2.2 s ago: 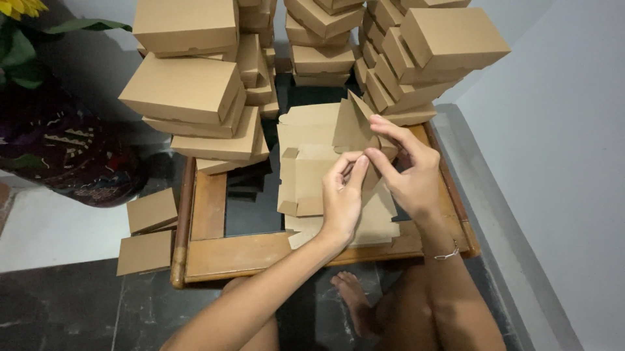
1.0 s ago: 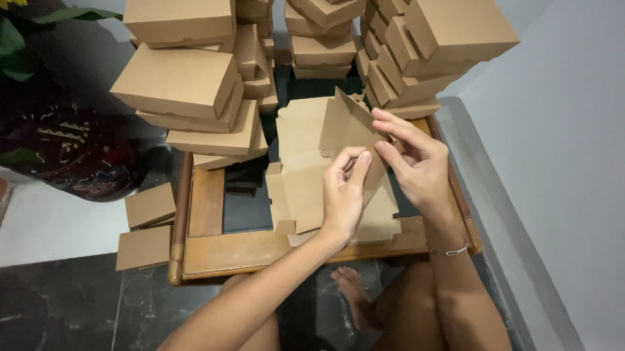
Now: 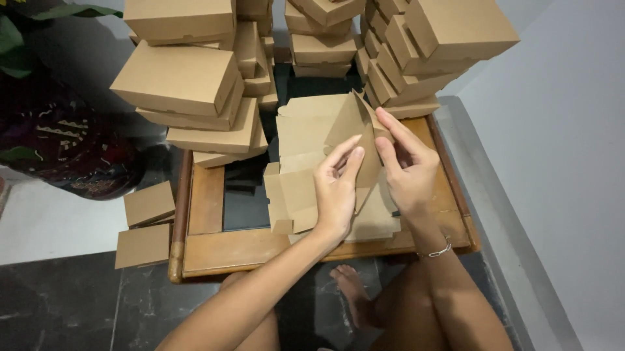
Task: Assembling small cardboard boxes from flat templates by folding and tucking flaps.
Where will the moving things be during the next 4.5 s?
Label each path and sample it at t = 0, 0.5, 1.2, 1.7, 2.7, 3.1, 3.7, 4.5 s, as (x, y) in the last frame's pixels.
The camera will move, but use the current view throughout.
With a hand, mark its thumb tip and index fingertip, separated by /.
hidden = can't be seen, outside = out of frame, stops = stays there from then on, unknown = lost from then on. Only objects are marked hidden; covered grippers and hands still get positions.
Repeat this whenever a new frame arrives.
brown cardboard box template: (334, 164) (332, 161) (329, 153) (319, 151) (316, 155) (316, 155) (345, 165) (356, 136)
left hand: (361, 150)/(359, 135) (365, 151)/(362, 134) (362, 149)/(365, 130) (365, 147)/(369, 132) (351, 138)/(353, 132) (360, 143)/(362, 133) (414, 208)/(417, 214) (391, 170)/(399, 168)
right hand: (376, 137)/(378, 115) (373, 136)/(377, 115) (378, 136)/(384, 119) (373, 135)/(379, 125) (362, 134)/(366, 126) (360, 134)/(366, 128) (413, 134)/(410, 109) (399, 193)/(415, 165)

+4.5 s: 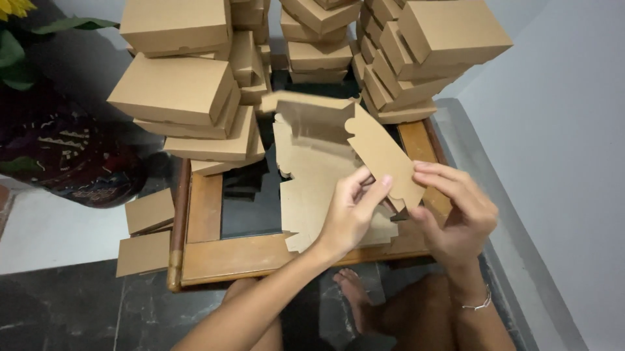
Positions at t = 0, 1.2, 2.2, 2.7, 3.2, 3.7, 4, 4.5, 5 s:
brown cardboard box template: (356, 146) (320, 120) (314, 123) (312, 122) (313, 128) (325, 126) (324, 124) (310, 128) (309, 137)
left hand: (392, 179)/(400, 176) (355, 159)/(361, 161) (350, 158)/(357, 157) (357, 161)/(365, 161) (358, 163)/(363, 172) (374, 169)/(377, 179) (373, 170)/(377, 181) (365, 175)/(371, 187) (348, 170)/(367, 202)
right hand: (400, 202)/(415, 174) (378, 163)/(388, 168) (380, 161)/(385, 155) (380, 165)/(386, 155) (389, 164)/(403, 124) (400, 172)/(424, 134) (399, 175)/(427, 137) (382, 175)/(412, 136) (390, 175)/(418, 139)

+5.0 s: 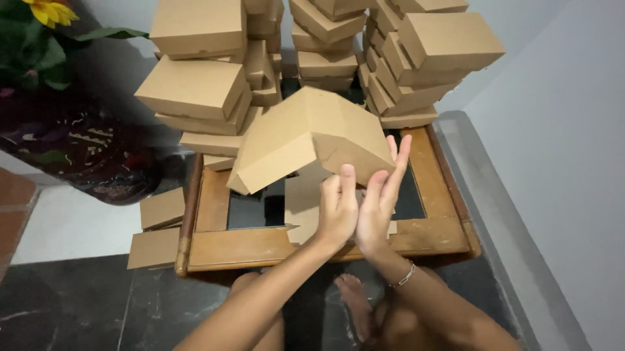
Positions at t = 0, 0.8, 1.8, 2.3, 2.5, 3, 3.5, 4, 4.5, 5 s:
brown cardboard box template: (312, 137) (296, 136) (313, 116) (332, 117) (349, 119) (357, 124) (320, 131) (321, 132) (325, 135) (327, 135)
left hand: (347, 168)/(364, 198) (356, 167)/(360, 183) (344, 180)/(349, 177) (353, 185)/(357, 175) (355, 183)/(361, 178) (349, 172)/(355, 174) (348, 167)/(356, 160) (350, 163)/(360, 161) (354, 162)/(366, 166) (356, 162)/(367, 166)
right hand: (384, 171)/(410, 141) (358, 172)/(363, 145) (349, 180)/(355, 156) (360, 170)/(361, 149) (362, 167)/(363, 155) (361, 163)/(372, 163) (348, 162)/(350, 160) (352, 160)/(355, 153) (357, 157)/(371, 140) (357, 156)/(369, 141)

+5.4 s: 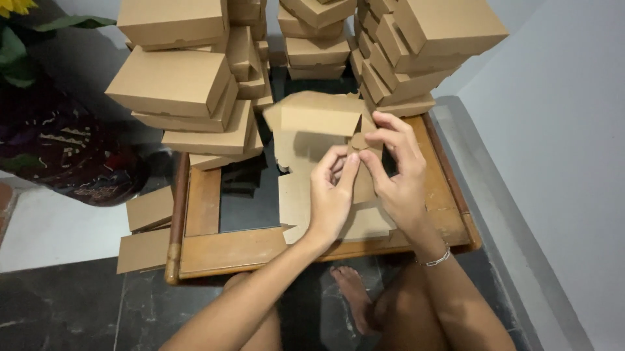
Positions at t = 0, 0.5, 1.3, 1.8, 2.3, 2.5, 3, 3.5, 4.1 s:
brown cardboard box template: (332, 129) (329, 141) (319, 147) (320, 147) (331, 148) (332, 149) (338, 146) stops
left hand: (355, 154)/(364, 154) (362, 167)/(371, 166) (351, 171)/(359, 158) (354, 169)/(359, 156) (362, 166)/(363, 150) (363, 166)/(363, 150) (367, 160)/(370, 157) (367, 161)/(366, 153) (368, 159)/(366, 146)
right hand: (360, 148)/(366, 136) (358, 153)/(362, 144) (354, 161)/(357, 165) (357, 153)/(358, 139) (368, 147)/(369, 131) (370, 149)/(373, 135) (375, 147)/(378, 130) (381, 145)/(372, 122) (392, 142)/(381, 115)

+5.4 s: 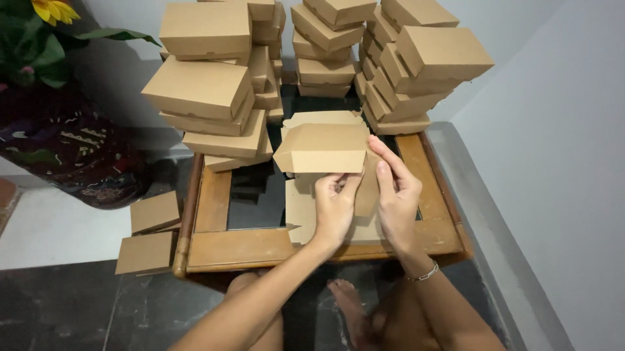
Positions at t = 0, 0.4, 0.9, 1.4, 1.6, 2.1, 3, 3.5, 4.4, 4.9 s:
brown cardboard box template: (330, 156) (332, 156) (333, 153) (332, 153) (331, 151) (332, 153) (371, 172) (367, 174) (365, 160) (368, 163)
left hand: (361, 168)/(368, 167) (363, 175)/(369, 171) (358, 183)/(366, 176) (372, 184)/(375, 176) (369, 183)/(372, 174) (371, 182)/(376, 176) (350, 195)/(362, 190) (346, 172)/(347, 165) (387, 189)/(380, 153) (368, 172)/(377, 151)
right hand: (380, 162)/(372, 142) (380, 167)/(374, 148) (374, 174)/(376, 152) (375, 171)/(376, 151) (377, 169)/(377, 148) (374, 172)/(378, 153) (438, 159)/(419, 146) (423, 158)/(415, 135) (395, 166)/(391, 156) (384, 174)/(396, 153)

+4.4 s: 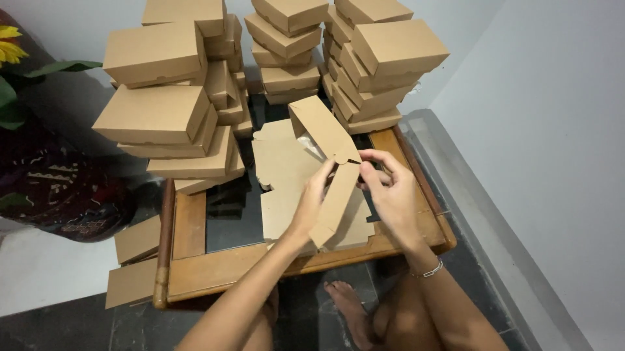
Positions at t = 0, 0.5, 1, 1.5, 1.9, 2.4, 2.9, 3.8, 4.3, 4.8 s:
brown cardboard box template: (332, 161) (336, 164) (335, 167) (326, 171) (322, 172) (323, 167) (324, 167) (321, 166) (308, 169) (286, 176)
left hand: (358, 188)/(348, 152) (337, 174)/(344, 150) (335, 156)/(340, 175) (334, 170)/(335, 171) (332, 172)/(329, 179) (331, 174)/(328, 182) (330, 173)/(328, 181) (327, 174)/(327, 172) (319, 175)/(317, 179) (276, 166)/(290, 186)
right hand: (362, 164)/(358, 154) (350, 174)/(361, 151) (343, 182)/(356, 153) (342, 183)/(343, 158) (342, 175)/(347, 174) (345, 167)/(355, 169) (348, 165)/(358, 168) (351, 155)/(352, 126) (350, 166)/(344, 129) (323, 174)/(316, 134)

